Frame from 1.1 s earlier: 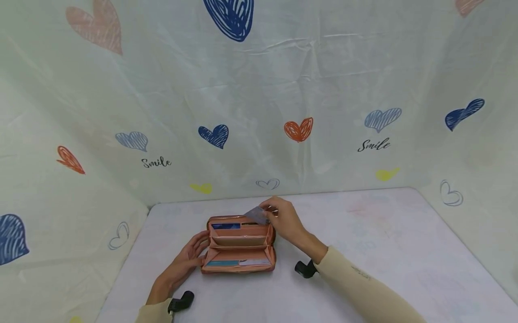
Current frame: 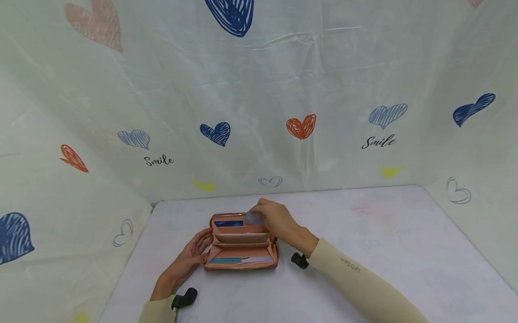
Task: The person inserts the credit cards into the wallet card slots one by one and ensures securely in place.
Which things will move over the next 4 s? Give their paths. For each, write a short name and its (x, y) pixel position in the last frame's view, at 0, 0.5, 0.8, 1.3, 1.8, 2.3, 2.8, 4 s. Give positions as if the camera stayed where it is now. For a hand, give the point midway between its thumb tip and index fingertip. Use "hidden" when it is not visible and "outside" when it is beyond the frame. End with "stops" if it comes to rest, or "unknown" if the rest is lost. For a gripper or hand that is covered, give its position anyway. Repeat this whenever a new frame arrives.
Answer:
right hand: (253, 215) (251, 215) (250, 219) (253, 219) (253, 221) (253, 220) (258, 218) (338, 232)

